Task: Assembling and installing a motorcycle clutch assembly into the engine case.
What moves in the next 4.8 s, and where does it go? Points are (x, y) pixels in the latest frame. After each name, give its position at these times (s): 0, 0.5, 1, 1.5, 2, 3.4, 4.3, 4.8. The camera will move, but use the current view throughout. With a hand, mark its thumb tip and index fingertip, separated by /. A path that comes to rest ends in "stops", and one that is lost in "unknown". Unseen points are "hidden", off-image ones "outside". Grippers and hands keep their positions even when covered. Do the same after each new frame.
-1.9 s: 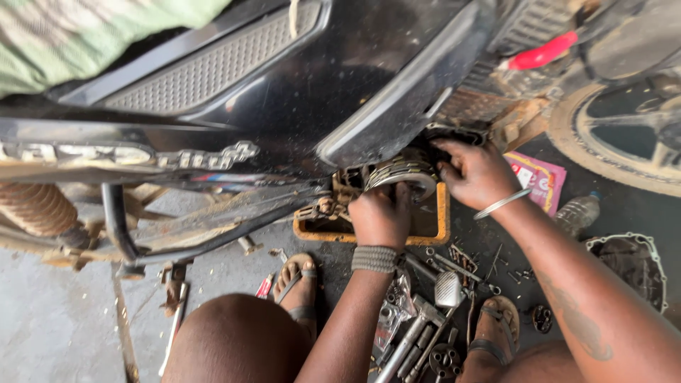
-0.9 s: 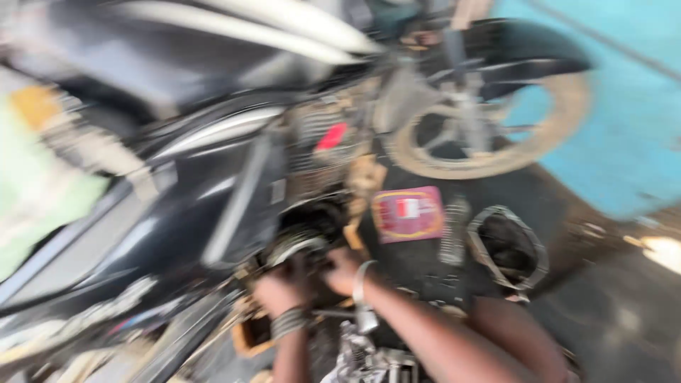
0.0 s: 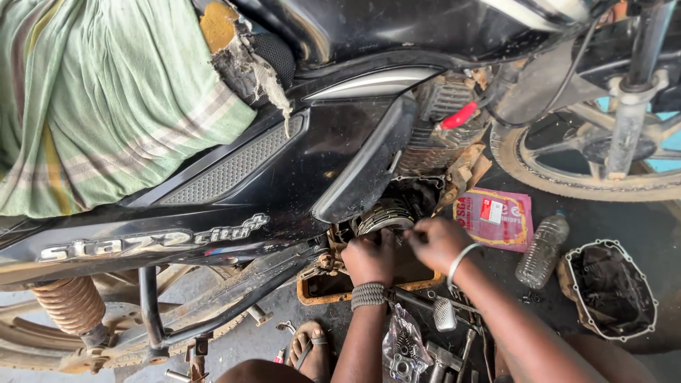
right hand: (409, 237)/(413, 233) (418, 214)/(410, 192) (416, 212)/(405, 194) (401, 205)/(404, 185) (383, 201)/(392, 192) (407, 246)/(410, 245) (415, 233)/(420, 230) (410, 229)/(413, 212)

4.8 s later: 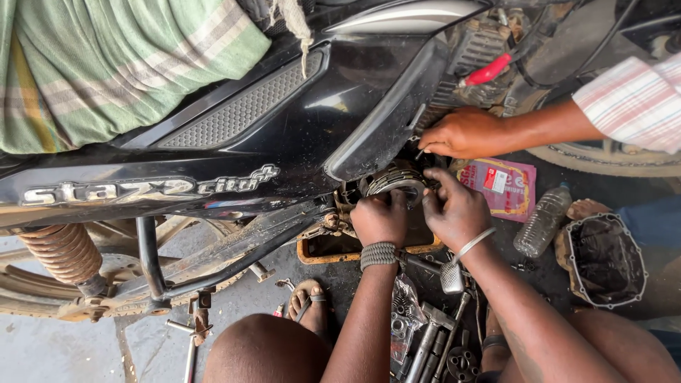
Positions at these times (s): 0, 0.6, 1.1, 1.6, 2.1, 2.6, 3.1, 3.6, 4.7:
right hand: (425, 192)/(428, 174) (419, 219)/(417, 211) (411, 206)/(418, 209) (410, 205)/(417, 206) (414, 211)/(418, 210) (414, 208)/(419, 206) (435, 174)/(434, 159) (431, 165)/(421, 149) (416, 222)/(421, 213)

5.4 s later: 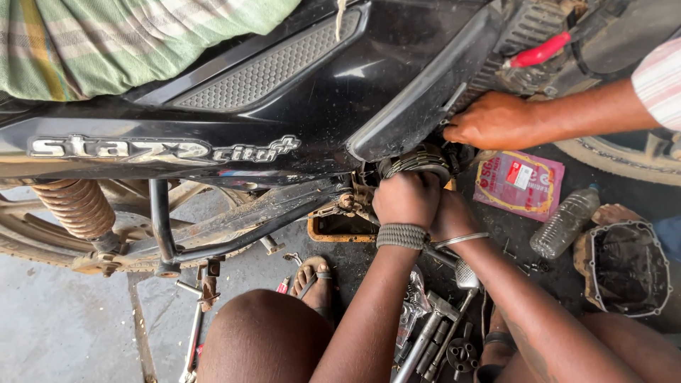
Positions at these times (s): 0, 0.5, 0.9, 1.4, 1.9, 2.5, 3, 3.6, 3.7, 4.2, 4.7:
round metal clutch assembly: (417, 168) (416, 168) (419, 167) (423, 166) (424, 173) (408, 181) (412, 179) stops
left hand: (427, 173)/(415, 188) (436, 177)/(421, 190) (434, 174)/(417, 191) (441, 179)/(416, 194) (429, 181)/(419, 194) (381, 151)/(385, 176) (395, 142)/(392, 136) (396, 142)/(388, 132) (397, 144)/(389, 134) (396, 145)/(393, 141) (403, 160)/(395, 155)
right hand: (424, 212)/(428, 210) (417, 214)/(424, 205) (419, 204)/(429, 196) (438, 199)/(427, 186) (428, 183)/(416, 191) (419, 177)/(412, 188) (415, 176)/(412, 192) (426, 169)/(425, 189) (426, 169)/(427, 190) (411, 170)/(410, 184) (424, 167)/(427, 187)

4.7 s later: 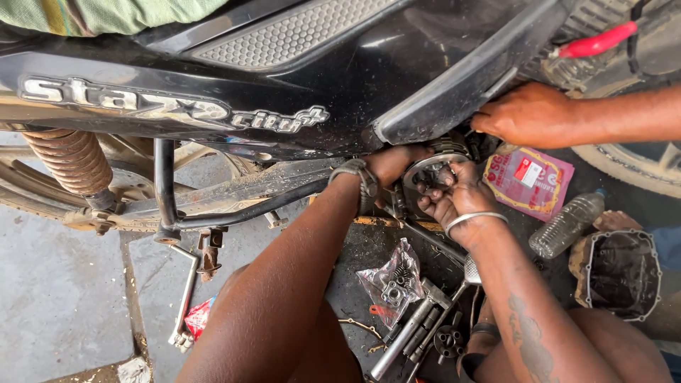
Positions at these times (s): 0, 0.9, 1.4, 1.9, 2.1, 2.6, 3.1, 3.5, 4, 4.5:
round metal clutch assembly: (438, 176) (444, 167) (447, 169) (444, 168) (443, 166) (446, 159) (429, 158) (432, 160) (432, 159) (432, 151)
left hand: (433, 151)/(421, 145) (442, 151)/(434, 142) (445, 149)/(438, 141) (443, 150)/(434, 141) (441, 147)/(435, 138) (433, 154)/(429, 158) (411, 188)/(408, 177) (412, 188)/(403, 176) (408, 184)/(393, 177) (404, 181)/(398, 171)
right hand: (451, 161)/(452, 182) (441, 162)/(435, 179) (443, 161)/(441, 180) (442, 162)/(436, 181) (444, 161)/(436, 180) (441, 163)/(432, 181) (439, 158)/(441, 171) (430, 164)/(428, 178) (437, 164)/(429, 178) (440, 159)/(429, 166)

